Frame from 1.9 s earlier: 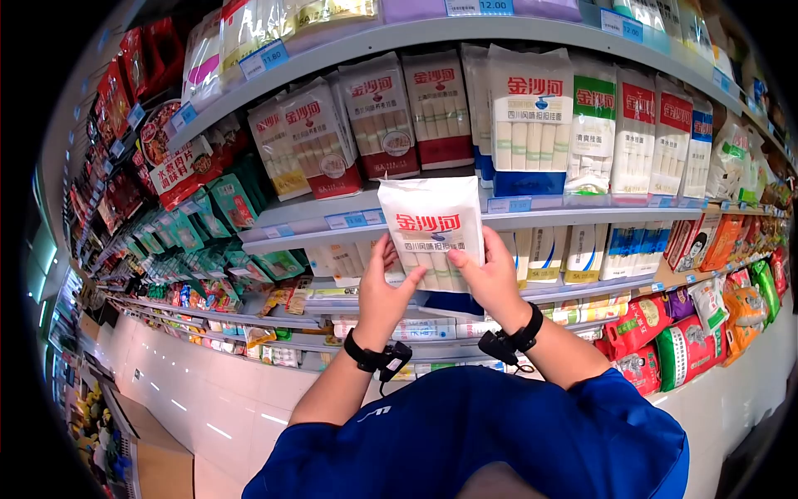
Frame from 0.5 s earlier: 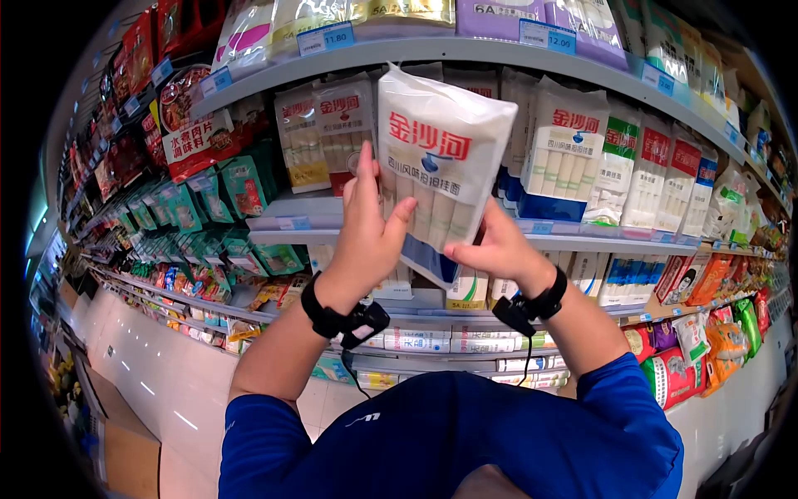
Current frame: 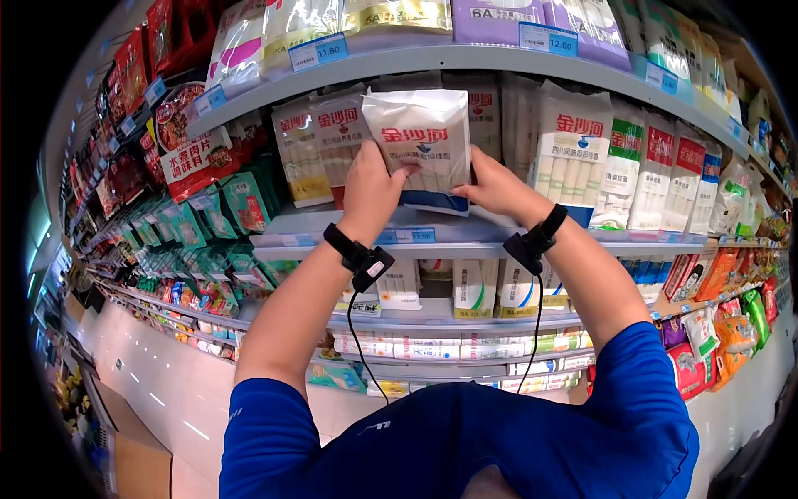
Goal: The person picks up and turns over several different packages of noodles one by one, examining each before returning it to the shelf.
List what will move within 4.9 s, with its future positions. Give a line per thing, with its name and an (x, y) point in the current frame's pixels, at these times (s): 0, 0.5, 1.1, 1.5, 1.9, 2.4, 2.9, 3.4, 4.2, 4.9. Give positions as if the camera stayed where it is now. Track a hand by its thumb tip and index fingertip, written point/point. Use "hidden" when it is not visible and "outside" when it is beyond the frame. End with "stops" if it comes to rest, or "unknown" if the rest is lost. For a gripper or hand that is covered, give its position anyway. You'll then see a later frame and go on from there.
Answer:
white noodle pack with green label: (620, 168) (620, 168) (620, 168) (620, 168) (620, 168) (620, 168) (620, 168) (620, 168) (620, 167) (661, 185)
left hand: (405, 160)/(381, 140) (401, 145)/(378, 130) (395, 165)/(387, 143) (470, 295)/(484, 283) (531, 351)/(539, 350) (563, 366)/(570, 364) (504, 187)/(509, 177) (601, 209)/(600, 192) (621, 218)/(596, 187) (649, 211)/(651, 189)
right hand: (456, 188)/(454, 151) (443, 165)/(450, 153) (466, 173)/(466, 162) (540, 305)/(543, 289) (615, 389)/(616, 375) (645, 379)/(643, 365) (618, 298)/(614, 282) (637, 213)/(638, 201) (635, 211)/(632, 189) (651, 214)/(657, 191)

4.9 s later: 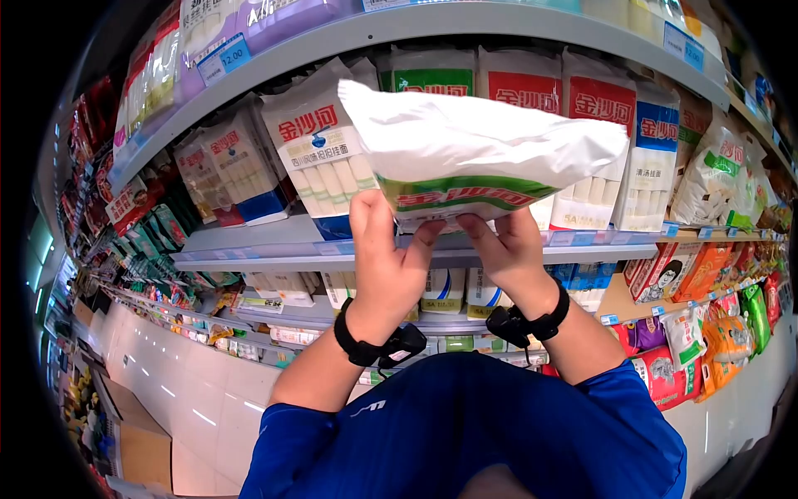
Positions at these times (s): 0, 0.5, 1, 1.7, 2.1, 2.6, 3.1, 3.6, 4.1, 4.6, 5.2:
white noodle pack with green label: (466, 168) (479, 179) (474, 181) (383, 210) (485, 195) (441, 134) (417, 141) (430, 136) stops
white noodle pack with red label: (521, 100) (521, 100) (521, 100) (521, 100) (521, 100) (521, 100) (521, 100) (521, 100) (521, 100) (541, 149) (561, 247)
left hand: (432, 218)/(415, 184) (474, 248)/(439, 198) (522, 320)/(449, 209) (418, 246)/(421, 206) (455, 263)/(413, 192) (421, 165)/(404, 143) (410, 173)/(394, 158) (431, 188)/(421, 148) (518, 203)/(493, 156) (510, 196)/(475, 152) (508, 242)/(512, 209)
right hand: (462, 217)/(473, 178) (504, 243)/(501, 193) (486, 269)/(511, 233) (452, 332)/(453, 263) (476, 294)/(466, 227) (479, 199)/(489, 156) (458, 194)/(464, 151) (464, 196)/(472, 158) (542, 185)/(564, 150) (550, 193)/(585, 157) (554, 244)/(564, 209)

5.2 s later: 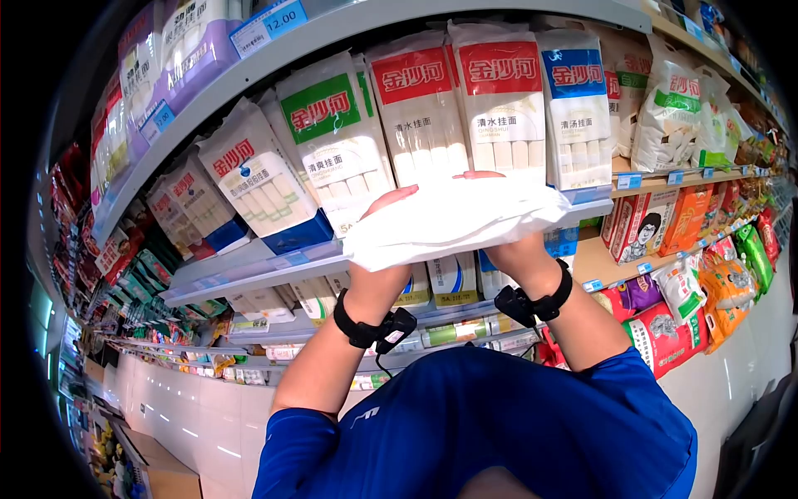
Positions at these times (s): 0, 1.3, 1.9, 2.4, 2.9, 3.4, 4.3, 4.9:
white noodle pack with red label: (451, 218) (303, 271) (288, 319) (363, 303) (412, 113) (414, 126) stops
white noodle pack with red label: (504, 106) (504, 106) (504, 106) (504, 106) (504, 106) (504, 106) (503, 106) (513, 138)
left hand: (415, 225)/(411, 192) (367, 365)/(361, 278) (280, 356)/(321, 323) (340, 349)/(331, 313) (386, 166)/(365, 141) (401, 173)/(378, 148) (495, 144)/(462, 114) (512, 176)/(490, 142)
right hand: (466, 217)/(464, 180) (349, 338)/(341, 302) (309, 392)/(311, 345) (361, 360)/(374, 303) (436, 159)/(434, 103) (440, 159)/(458, 111) (533, 152)/(546, 125) (542, 179)/(551, 148)

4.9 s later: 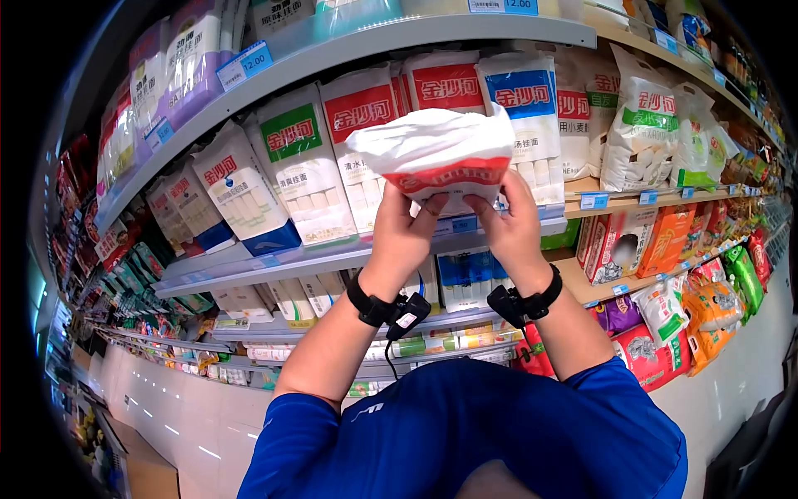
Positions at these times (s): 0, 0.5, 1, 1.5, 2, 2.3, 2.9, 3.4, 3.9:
white noodle pack with red label: (443, 160) (345, 292) (312, 329) (284, 331) (352, 339) (391, 303) (453, 138) (444, 133) (455, 143)
left hand: (442, 195)/(425, 164) (342, 344)/(332, 307) (307, 360)/(295, 326) (278, 337)/(295, 310) (309, 397)/(310, 337) (375, 349)/(372, 313) (449, 179)/(435, 151) (442, 170)/(414, 146) (447, 184)/(435, 150)
right hand: (472, 197)/(481, 168) (374, 351)/(383, 314) (324, 374)/(337, 355) (299, 406)/(289, 381) (346, 376)/(359, 341) (398, 358)/(408, 308) (498, 176)/(512, 138) (486, 164)/(502, 128) (553, 149)/(548, 132)

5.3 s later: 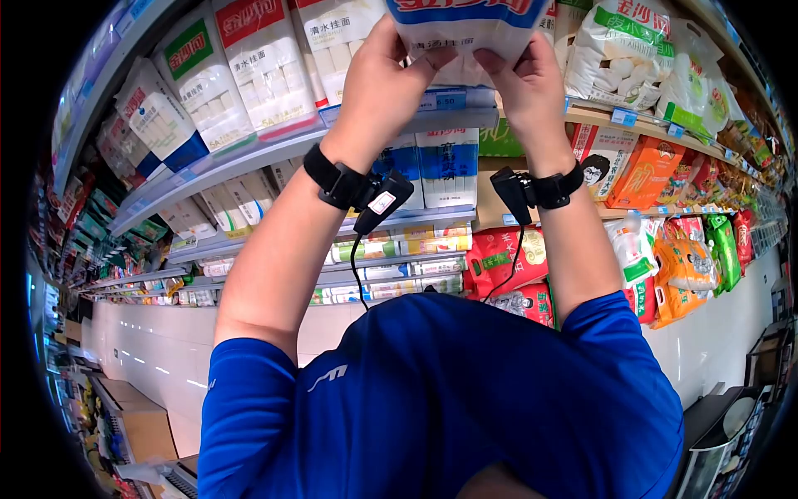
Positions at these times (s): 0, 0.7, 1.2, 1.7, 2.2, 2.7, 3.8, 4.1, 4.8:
white noodle pack with blue label: (464, 27) (358, 240) (342, 281) (332, 248) (459, 174) (503, 9) (452, 2) stops
left hand: (448, 55)/(434, 28) (359, 257)/(351, 229) (342, 293)/(333, 264) (325, 235)/(342, 214) (443, 250)/(428, 189) (467, 59)/(459, 36) (427, 38)/(400, 34) (411, 71)/(394, 76) (251, 349)/(260, 348)
right hand: (480, 51)/(490, 24) (378, 259)/(383, 237) (358, 306)/(370, 285) (368, 322)/(373, 288) (428, 248)/(440, 196) (511, 79)/(523, 26) (467, 41)/(498, 14) (482, 63)/(508, 41) (465, 218)/(461, 215)

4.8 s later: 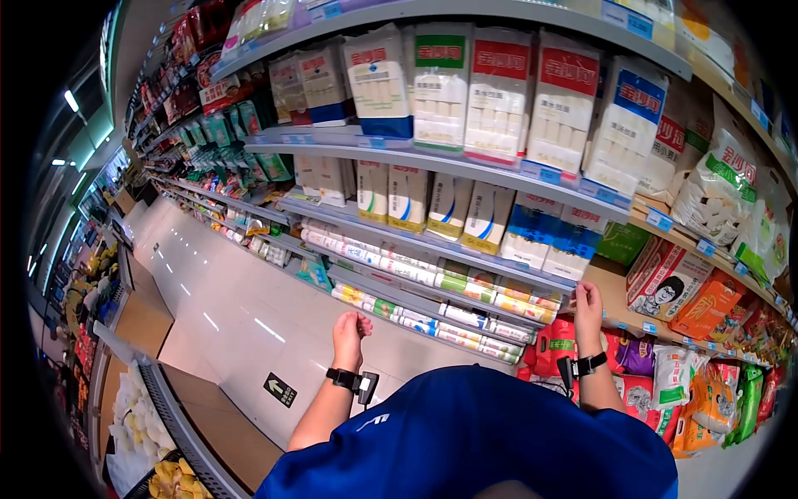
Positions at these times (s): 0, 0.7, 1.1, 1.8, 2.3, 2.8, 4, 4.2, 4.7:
left hand: (353, 309)/(361, 313) (255, 450)/(261, 452) (254, 437)/(260, 440) (272, 387)/(281, 389) (289, 366)/(295, 367) (296, 317)/(301, 321) (387, 299)/(389, 305) (393, 324)/(396, 332) (404, 350)/(406, 358)
right hand: (579, 284)/(576, 282) (483, 306)/(477, 316) (480, 303)/(475, 313) (576, 333)/(568, 342) (598, 330)/(588, 339) (597, 358)/(584, 365) outside outside outside

